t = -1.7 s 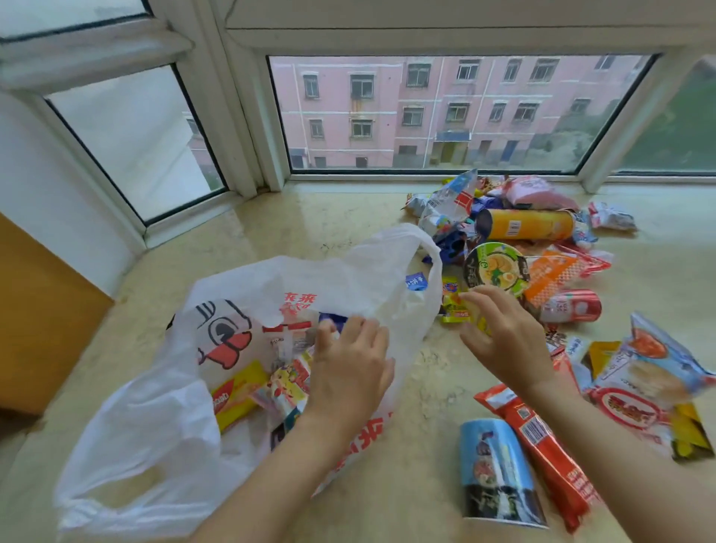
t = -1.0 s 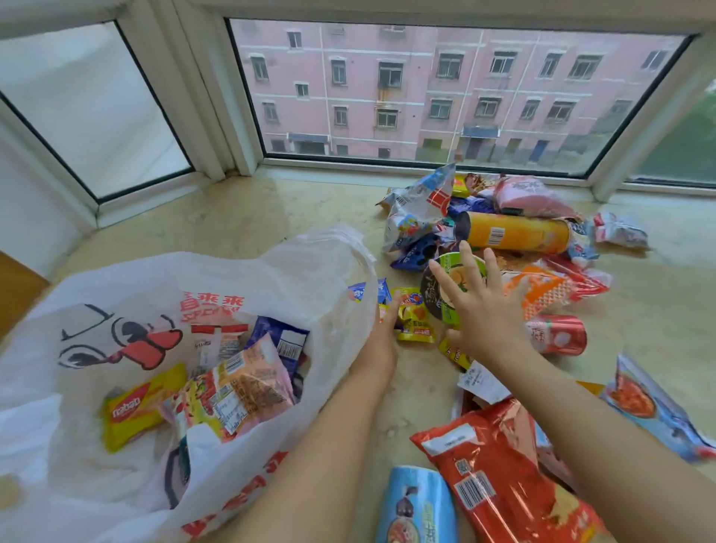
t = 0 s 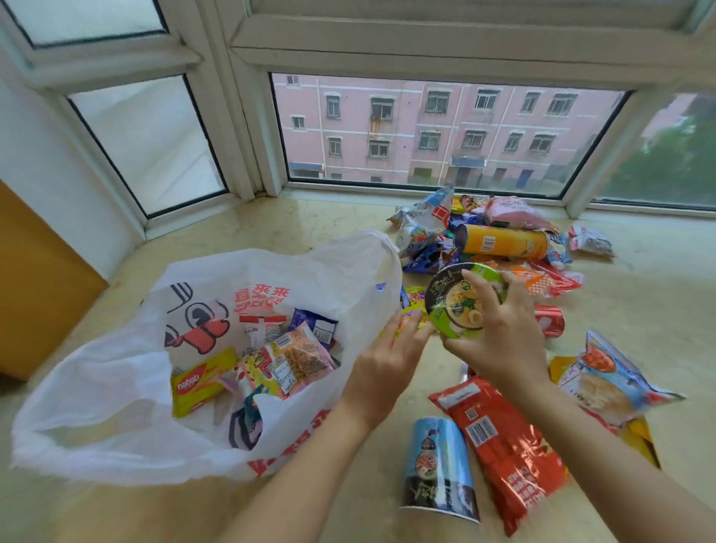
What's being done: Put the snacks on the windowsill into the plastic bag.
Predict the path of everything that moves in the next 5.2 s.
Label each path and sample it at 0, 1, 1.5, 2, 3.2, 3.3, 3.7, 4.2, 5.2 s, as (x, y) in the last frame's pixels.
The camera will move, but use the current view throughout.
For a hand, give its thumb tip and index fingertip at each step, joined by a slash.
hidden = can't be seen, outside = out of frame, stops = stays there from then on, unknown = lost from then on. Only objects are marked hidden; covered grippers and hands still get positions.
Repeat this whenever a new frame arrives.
green instant noodle cup: (464, 300) (247, 323) (240, 321) (275, 297) (287, 304) stops
small blue snack packet: (401, 296) (401, 296) (401, 296) (401, 296) (401, 296) (401, 296) (391, 298) (411, 312) (183, 353)
small yellow-green snack packet: (414, 305) (414, 305) (414, 305) (414, 305) (414, 305) (414, 305) (428, 302) (434, 320) (256, 344)
left hand: (411, 347)/(426, 325) (209, 359)/(206, 290) (224, 352)/(208, 296) (259, 323)/(253, 272) (414, 327)/(402, 286) (418, 322)/(405, 284) (396, 326)/(402, 301) (407, 341)/(425, 319) (216, 368)/(205, 321)
right hand: (443, 337)/(465, 273) (231, 368)/(242, 309) (229, 356)/(242, 293) (301, 352)/(294, 303) (428, 358)/(431, 315) (426, 356)/(427, 318) (409, 320)/(416, 311) (442, 342)/(429, 327) (261, 378)/(253, 367)

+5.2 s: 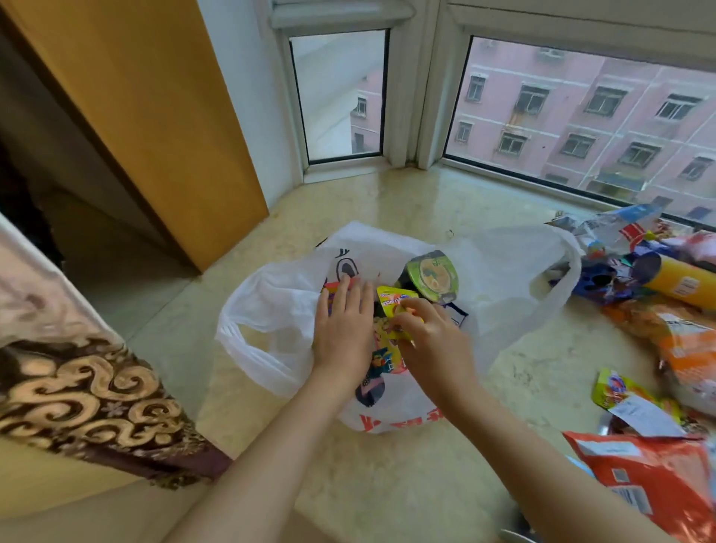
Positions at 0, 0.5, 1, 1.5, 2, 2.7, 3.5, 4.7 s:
small blue snack packet: (333, 293) (330, 328) stops
small yellow-green snack packet: (395, 308) (368, 301) (344, 294) (344, 294) (344, 294) hidden hidden hidden
light blue noodle cup: (576, 470) (576, 470) (576, 470) (572, 523) (552, 512) (414, 333) hidden (345, 264)
red chip bag: (654, 481) (654, 481) (654, 481) (654, 481) (662, 540) (599, 452) (406, 273) (356, 328)
left hand: (361, 317)/(365, 271) (396, 330)/(396, 293) (537, 386)/(544, 341) (600, 470)/(558, 420) (605, 505)/(555, 430) (411, 307)/(422, 330) (339, 291)/(318, 246) (285, 287)/(321, 232)
right hand: (400, 342)/(397, 329) (404, 345)/(404, 309) (584, 414)/(579, 365) (657, 533)/(629, 432) (623, 508)/(604, 435) (579, 431)/(566, 361) (410, 256)/(432, 209) (334, 359)/(325, 294)

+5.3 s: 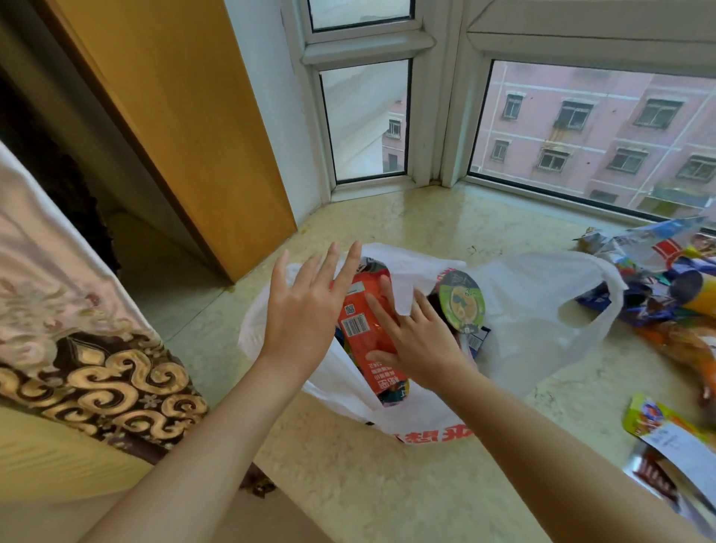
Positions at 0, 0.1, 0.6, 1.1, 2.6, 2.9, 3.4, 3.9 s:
small yellow-green snack packet: (654, 418) (654, 418) (654, 418) (654, 418) (690, 444) (689, 442) (696, 441) (713, 439)
left hand: (323, 293)/(350, 242) (340, 300)/(365, 249) (549, 391)/(584, 340) (667, 528)/outside (709, 452)/(681, 398) (708, 480)/(680, 409) (711, 468)/(672, 426) outside/(700, 434)
right hand: (365, 346)/(373, 289) (389, 367)/(397, 315) (602, 442)/(602, 385) outside outside outside outside outside

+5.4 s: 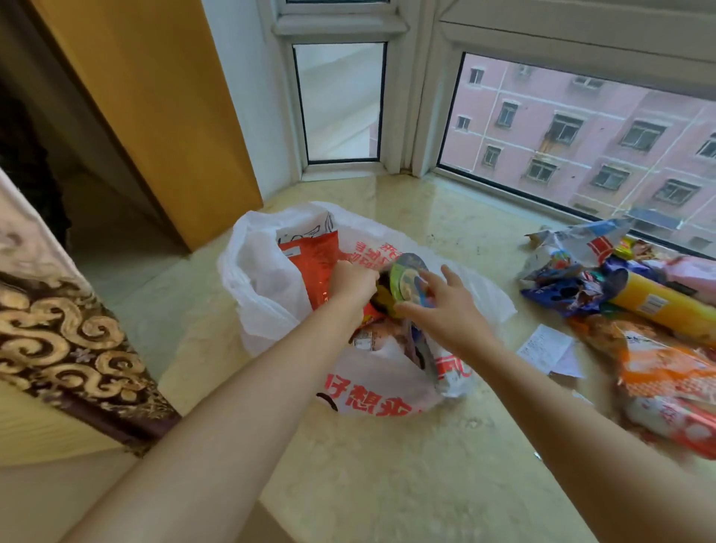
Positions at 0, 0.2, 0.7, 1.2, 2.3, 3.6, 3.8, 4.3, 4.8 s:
white plastic bag: (352, 313) (352, 313) (339, 309) (341, 289) (379, 307) (380, 299) (374, 296) (374, 273) (371, 292)
white and blue Oishi snack bag: (439, 341) (435, 341) (436, 310) stops
left hand: (372, 276)/(370, 268) (383, 294)/(378, 269) (381, 385)/(399, 382) (371, 373)/(378, 379) (326, 242)/(354, 184) (292, 323)/(305, 321) (298, 311)/(321, 316) (259, 239)/(299, 253) (347, 345)/(277, 325)
right hand: (396, 302)/(418, 266) (414, 322)/(420, 281) (505, 351)/(473, 320) (536, 240)/(512, 229) (481, 276)/(442, 215) (543, 386)/(482, 348) (529, 352)/(482, 332) (586, 284)/(540, 276) (591, 344)/(553, 331)

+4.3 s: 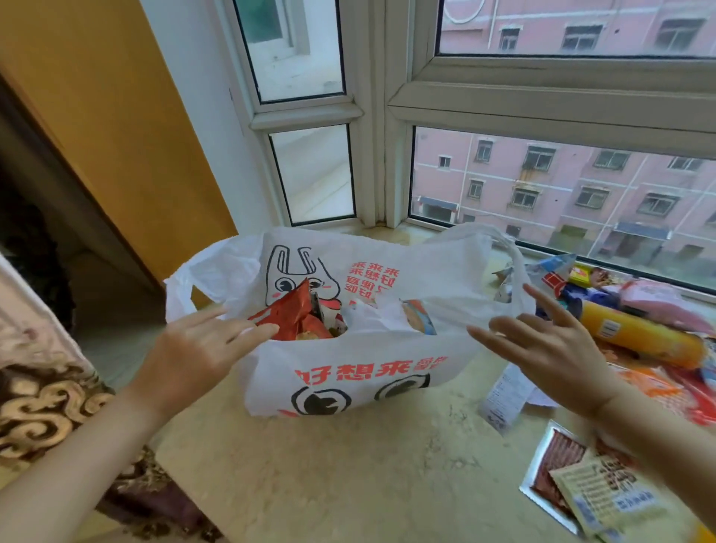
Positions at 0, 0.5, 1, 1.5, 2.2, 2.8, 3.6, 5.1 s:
white plastic bag: (352, 325) (357, 341) (360, 362) stops
clear packet of red snack sticks: (555, 472) (555, 472) (555, 472) (555, 472) (559, 473) (552, 468) (525, 393) (352, 328)
beige sesame snack packets: (610, 496) (610, 496) (610, 496) (610, 496) (591, 500) (579, 491) (582, 435) (425, 335)
white paper receipt: (512, 395) (512, 395) (512, 395) (512, 395) (512, 395) (512, 395) (582, 380) (336, 303)
red drink can: (653, 443) (653, 443) (653, 443) (653, 443) (653, 443) (653, 443) (670, 476) (412, 373)
left hand: (233, 318)/(271, 323) (313, 402)/(255, 389) (532, 460)/(551, 398) (607, 511)/(588, 442) (602, 487)/(569, 454) (583, 465)/(562, 436) (536, 379)/(519, 358) (354, 321)/(311, 275)
right hand: (515, 326)/(481, 320) (539, 376)/(504, 367) (576, 452)/(561, 402) outside/(671, 507) (598, 510)/(618, 469) (607, 492)/(644, 465) (614, 426)/(634, 407) (437, 326)/(458, 315)

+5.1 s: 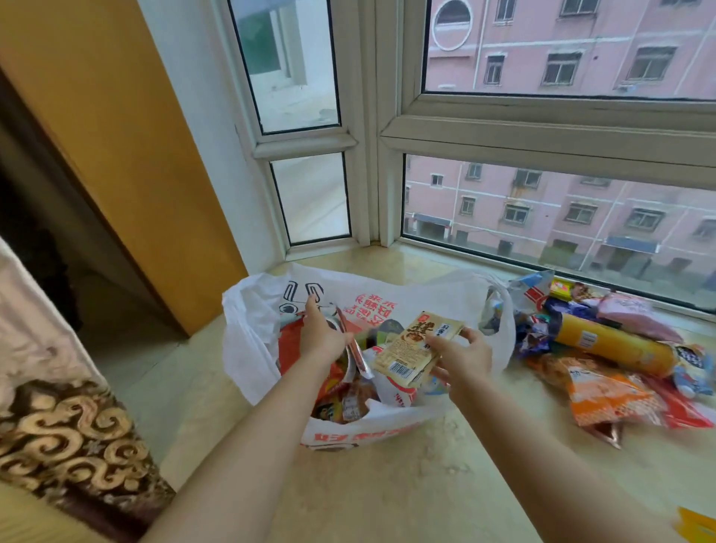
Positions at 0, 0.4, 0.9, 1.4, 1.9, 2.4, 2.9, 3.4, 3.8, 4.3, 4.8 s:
beige sesame snack packets: (417, 348) (441, 386) (441, 386) (441, 386) (441, 386) (441, 386) (441, 386) (441, 386) (441, 386) (441, 386) hidden
white paper receipt: (335, 319) (341, 336) (349, 357) (357, 378) (357, 378) (357, 378) (357, 378) (357, 378) (357, 378) hidden hidden
orange checkered snack packet: (599, 391) (599, 391) (599, 391) (599, 391) (599, 391) (599, 393) (549, 407) (560, 409) (558, 411) (553, 395) (395, 372)
yellow snack pouch: (697, 526) (697, 526) (697, 526) (697, 526) (697, 526) (681, 520) (644, 517) (639, 512) (663, 536) (703, 490) (525, 401)
left hand: (351, 335)/(311, 294) (408, 351)/(390, 310) (517, 521)/(521, 505) (609, 495)/(593, 458) (599, 417)/(562, 395) (581, 413)/(583, 422) (552, 397)/(510, 402) (573, 397)/(539, 401) (576, 409)/(523, 375) (572, 404)/(523, 345) (403, 367)/(372, 334)
right hand: (426, 339)/(445, 328) (456, 371)/(464, 344) outside outside outside/(709, 500) (622, 487)/(614, 473) (617, 503)/(633, 451) (617, 508)/(626, 454) (666, 532)/(659, 479) (705, 481)/(709, 428) (533, 394)/(539, 350)

